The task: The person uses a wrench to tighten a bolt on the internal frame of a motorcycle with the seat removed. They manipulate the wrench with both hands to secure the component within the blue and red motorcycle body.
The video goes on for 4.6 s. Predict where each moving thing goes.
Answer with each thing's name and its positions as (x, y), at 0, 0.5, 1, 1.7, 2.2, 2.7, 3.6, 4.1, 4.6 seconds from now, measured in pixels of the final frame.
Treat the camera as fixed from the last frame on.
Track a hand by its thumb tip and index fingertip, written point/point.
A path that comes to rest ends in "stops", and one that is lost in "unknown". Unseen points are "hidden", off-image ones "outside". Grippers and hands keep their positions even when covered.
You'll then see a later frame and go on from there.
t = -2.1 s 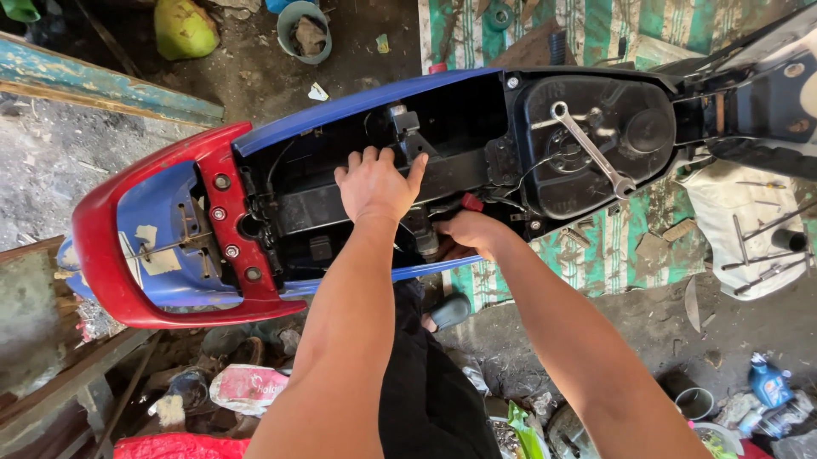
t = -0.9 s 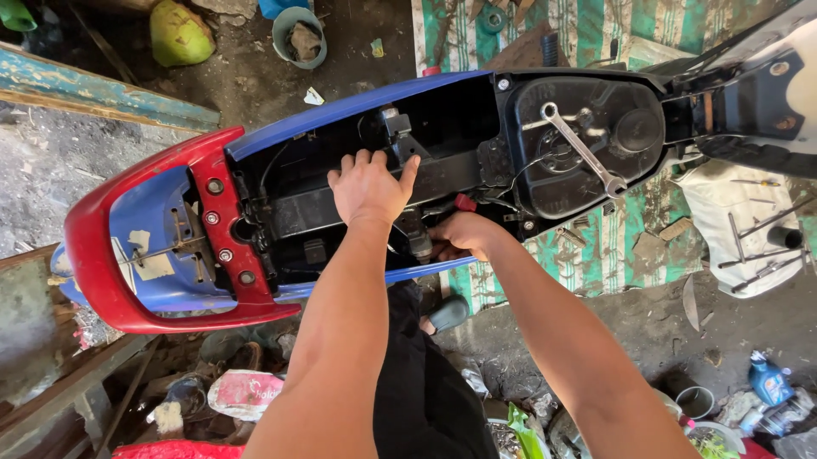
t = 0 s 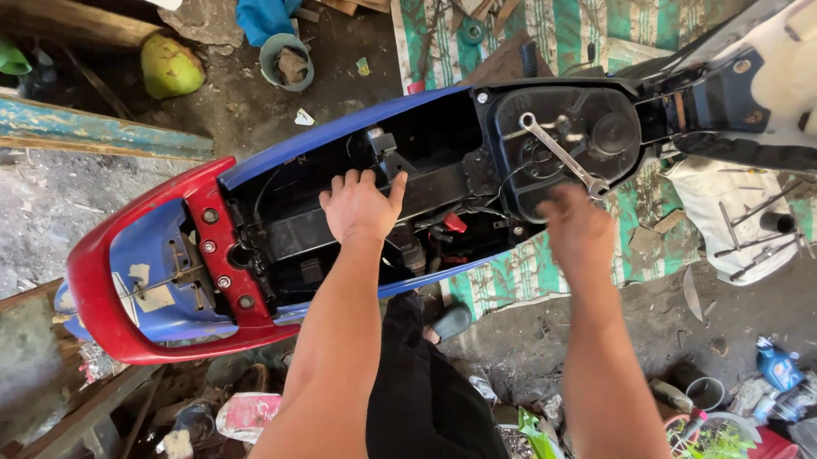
silver combination wrench: (563, 154) (563, 154) (569, 163) (466, 123) (429, 120) (417, 154) (421, 159) (420, 142) (428, 146)
left hand: (403, 175)/(372, 183) (404, 174)/(373, 183) (385, 153)/(363, 163) (373, 175)/(356, 156) (371, 181)/(357, 160) stops
right hand: (541, 209)/(554, 198) (583, 195)/(611, 176) (600, 196)/(600, 193) (502, 70)/(503, 86) (445, 104)/(436, 110) (422, 177)/(422, 170) (427, 187)/(435, 189) (424, 158)/(436, 156) (415, 150)/(419, 148)

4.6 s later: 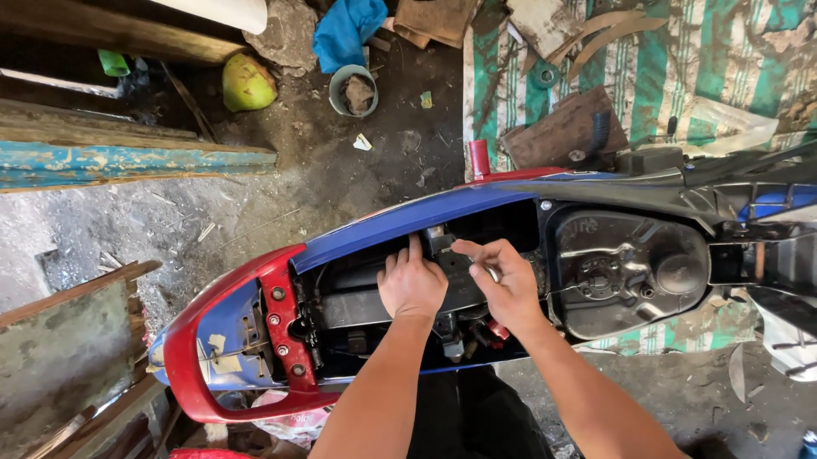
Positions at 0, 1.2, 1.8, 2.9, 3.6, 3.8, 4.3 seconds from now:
silver combination wrench: (485, 266) (472, 252) (490, 262) hidden hidden (478, 267) hidden
left hand: (424, 263)/(413, 235) (466, 251)/(443, 225) (485, 249)/(464, 209) (468, 249)/(461, 239) (465, 257)/(462, 238) (470, 257)/(462, 248) (467, 258)/(462, 247)
right hand: (471, 266)/(476, 265) (500, 244)/(472, 249) (518, 239)/(487, 245) (467, 271)/(485, 290) (436, 251)/(471, 244) (433, 223)/(491, 216) (457, 256)/(480, 236)

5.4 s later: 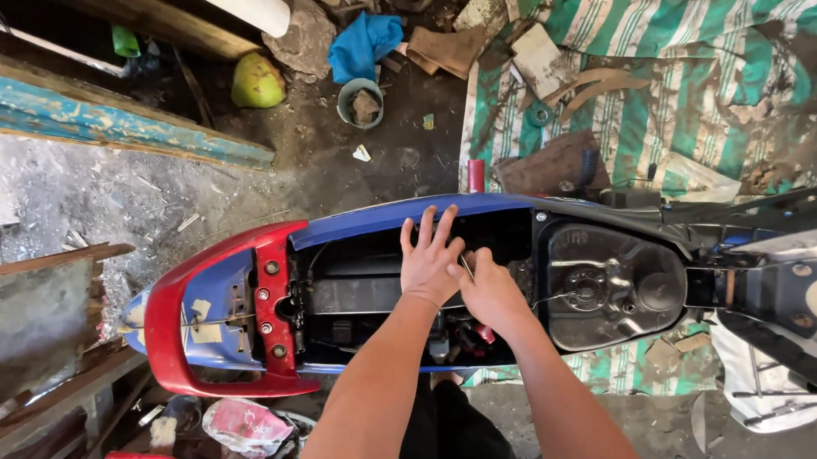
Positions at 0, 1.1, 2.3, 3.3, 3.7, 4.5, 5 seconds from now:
silver combination wrench: (466, 266) (463, 265) hidden hidden hidden hidden (459, 241)
left hand: (466, 257)/(456, 251) (458, 269)/(455, 244) (454, 253)/(445, 224) (454, 252)/(450, 223) (447, 246)/(447, 222) stops
right hand: (458, 268)/(472, 267) (465, 279)/(461, 263) (472, 217)/(478, 236) (462, 245)/(461, 252) (462, 243)/(466, 247) (452, 242)/(457, 249) (447, 142)/(478, 124)

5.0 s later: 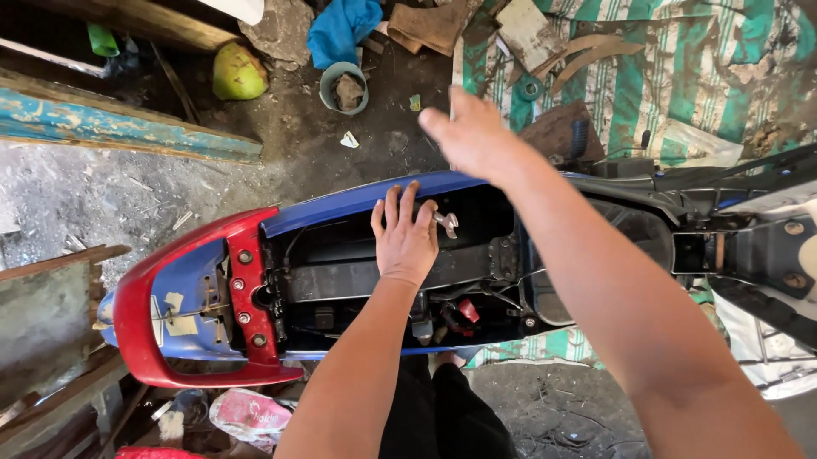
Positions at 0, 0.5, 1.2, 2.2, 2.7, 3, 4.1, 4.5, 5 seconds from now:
silver combination wrench: (442, 221) (443, 229) (444, 241) (457, 205) (444, 219) (436, 227) (442, 235) stops
left hand: (432, 221)/(431, 207) (435, 227)/(434, 207) (439, 245)/(433, 220) (425, 235)/(426, 198) (433, 230)/(428, 201) (433, 229)/(434, 204) (423, 233)/(431, 206) stops
right hand: (414, 116)/(450, 96) (401, 227)/(421, 172) (436, 249)/(446, 233) (467, 211)/(469, 224) (441, 214)/(449, 220) (448, 249)/(455, 248) (468, 275)/(453, 240) (468, 277)/(453, 241) (458, 277)/(453, 239)

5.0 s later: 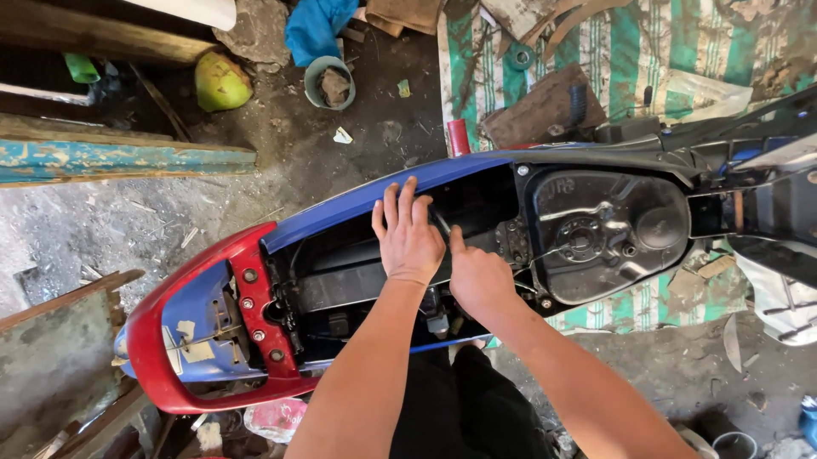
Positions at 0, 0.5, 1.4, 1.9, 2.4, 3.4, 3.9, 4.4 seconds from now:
silver combination wrench: (446, 229) (457, 198) (440, 228) (519, 226) (609, 224) stops
left hand: (424, 226)/(429, 202) (423, 228)/(423, 199) (423, 227)/(421, 203) (421, 227)/(423, 201) (422, 224)/(423, 200) (413, 217)/(409, 203) (393, 223)/(388, 213) (394, 223)/(387, 212)
right hand: (466, 269)/(457, 230) (469, 205)/(465, 212) (459, 249)/(457, 239) (477, 259)/(483, 237) (628, 269)/(627, 237) (448, 307)/(465, 262) (453, 204)/(448, 198) (409, 188)/(412, 196)

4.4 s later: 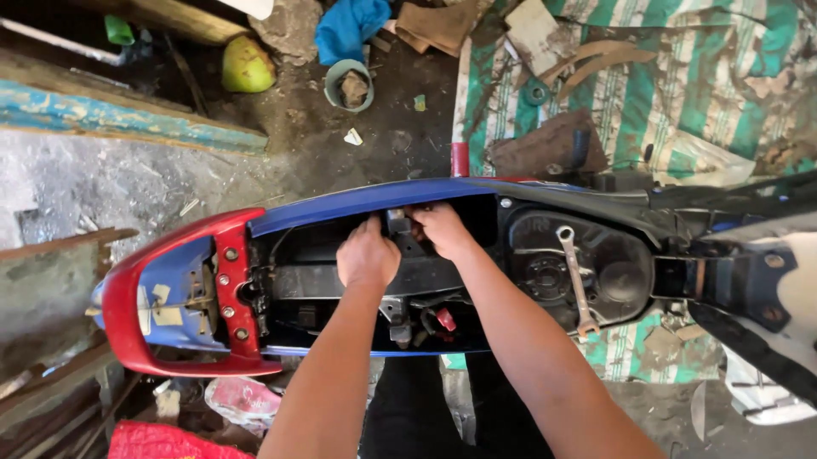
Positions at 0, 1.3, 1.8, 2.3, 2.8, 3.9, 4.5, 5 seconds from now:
left hand: (382, 238)/(378, 227) (387, 235)/(383, 222) (388, 235)/(385, 220) (392, 235)/(385, 212) (392, 232)/(392, 210) (389, 233)/(387, 212) stops
right hand: (404, 207)/(406, 215) (417, 207)/(417, 200) (415, 205)/(416, 196) (413, 202)/(411, 194) (420, 194)/(417, 190) (425, 197)/(419, 183) (411, 200)/(418, 192) (428, 187)/(427, 186)

